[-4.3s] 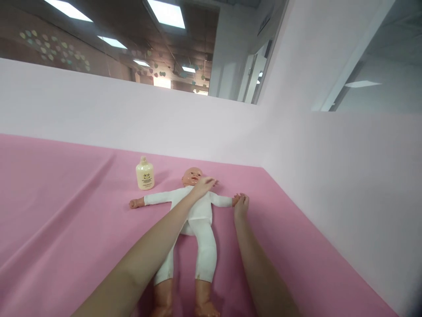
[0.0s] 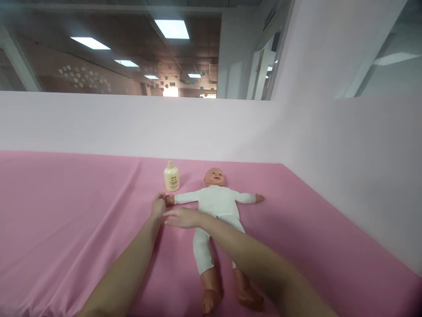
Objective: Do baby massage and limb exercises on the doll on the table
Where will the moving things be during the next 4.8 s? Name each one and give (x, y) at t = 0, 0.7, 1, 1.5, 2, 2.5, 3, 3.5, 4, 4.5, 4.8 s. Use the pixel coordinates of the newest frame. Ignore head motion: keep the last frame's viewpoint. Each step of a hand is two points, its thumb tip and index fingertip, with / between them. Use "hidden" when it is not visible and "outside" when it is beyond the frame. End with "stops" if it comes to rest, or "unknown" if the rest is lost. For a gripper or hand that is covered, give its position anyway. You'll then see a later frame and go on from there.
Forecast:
right hand: (163, 224)/(161, 219) (204, 298)/(204, 293) (197, 297)/(205, 281) (210, 274)/(209, 270) (214, 274)/(214, 275) (222, 277)/(221, 264) (216, 275)/(217, 274) (227, 268)/(222, 269) (239, 250)/(232, 241) (229, 239)/(223, 244) (222, 252)/(226, 254)

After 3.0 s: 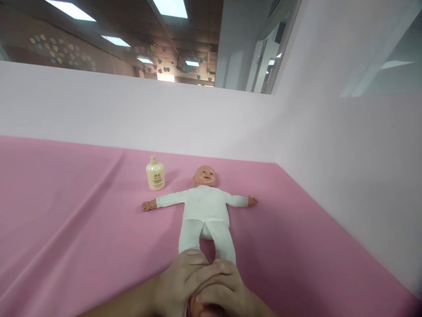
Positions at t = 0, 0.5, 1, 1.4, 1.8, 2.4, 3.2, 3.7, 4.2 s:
left hand: outside/(221, 264) outside/(222, 265) (211, 316)/(218, 300) (218, 313)/outside outside outside/(214, 316) (206, 304)/(232, 282) (204, 272)/(217, 239) (207, 267)/(211, 251)
right hand: (193, 309)/(196, 305) (207, 312)/(201, 306) (225, 276)/(217, 267) (214, 257)/(206, 262) (206, 267)/(211, 270) (207, 264)/(218, 270) (236, 245)/(224, 254) (200, 275)/(198, 261) (204, 284)/(203, 250)

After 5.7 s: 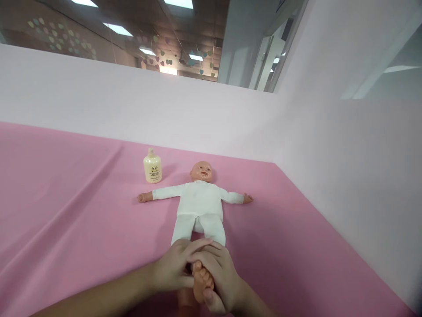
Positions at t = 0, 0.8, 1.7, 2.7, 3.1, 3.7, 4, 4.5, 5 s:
left hand: (205, 282)/(213, 240) (206, 284)/(214, 240) (193, 295)/(208, 229) outside/(216, 230) outside/(215, 231) outside/(216, 231) outside/(217, 235) outside/(214, 243) (194, 240)/(203, 237)
right hand: (202, 298)/(187, 264) (193, 295)/(193, 285) (196, 281)/(192, 250) (190, 297)/(191, 265) (192, 300)/(192, 267) (193, 306)/(192, 274) (197, 292)/(196, 285) (189, 307)/(193, 301) (184, 306)/(171, 313)

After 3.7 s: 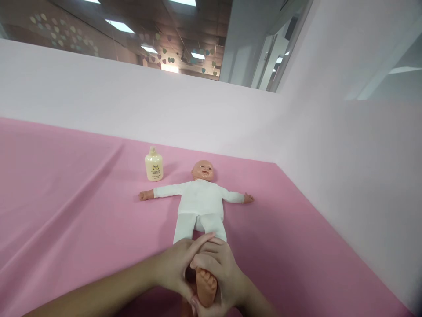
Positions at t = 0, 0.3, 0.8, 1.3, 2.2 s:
left hand: outside/(217, 230) outside/(217, 234) outside/(214, 242) (195, 239)/(204, 236) (188, 207)/(194, 205)
right hand: (194, 304)/(192, 272) (197, 291)/(197, 283) (190, 305)/(193, 299) (184, 304)/(171, 310) (232, 206)/(234, 195)

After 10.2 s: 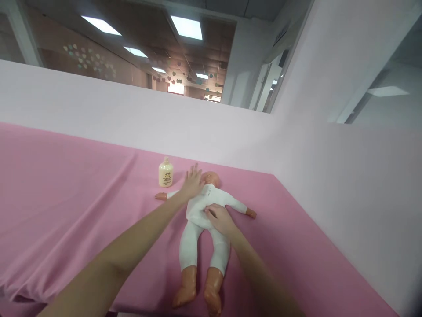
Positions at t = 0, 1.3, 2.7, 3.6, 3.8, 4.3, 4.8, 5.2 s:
left hand: (201, 180)/(201, 169) (208, 209)/(213, 202) (193, 195)/(192, 188) (201, 200)/(205, 192) (206, 207)/(211, 200) (208, 212)/(216, 212) (205, 201)/(211, 203) (197, 193)/(200, 187)

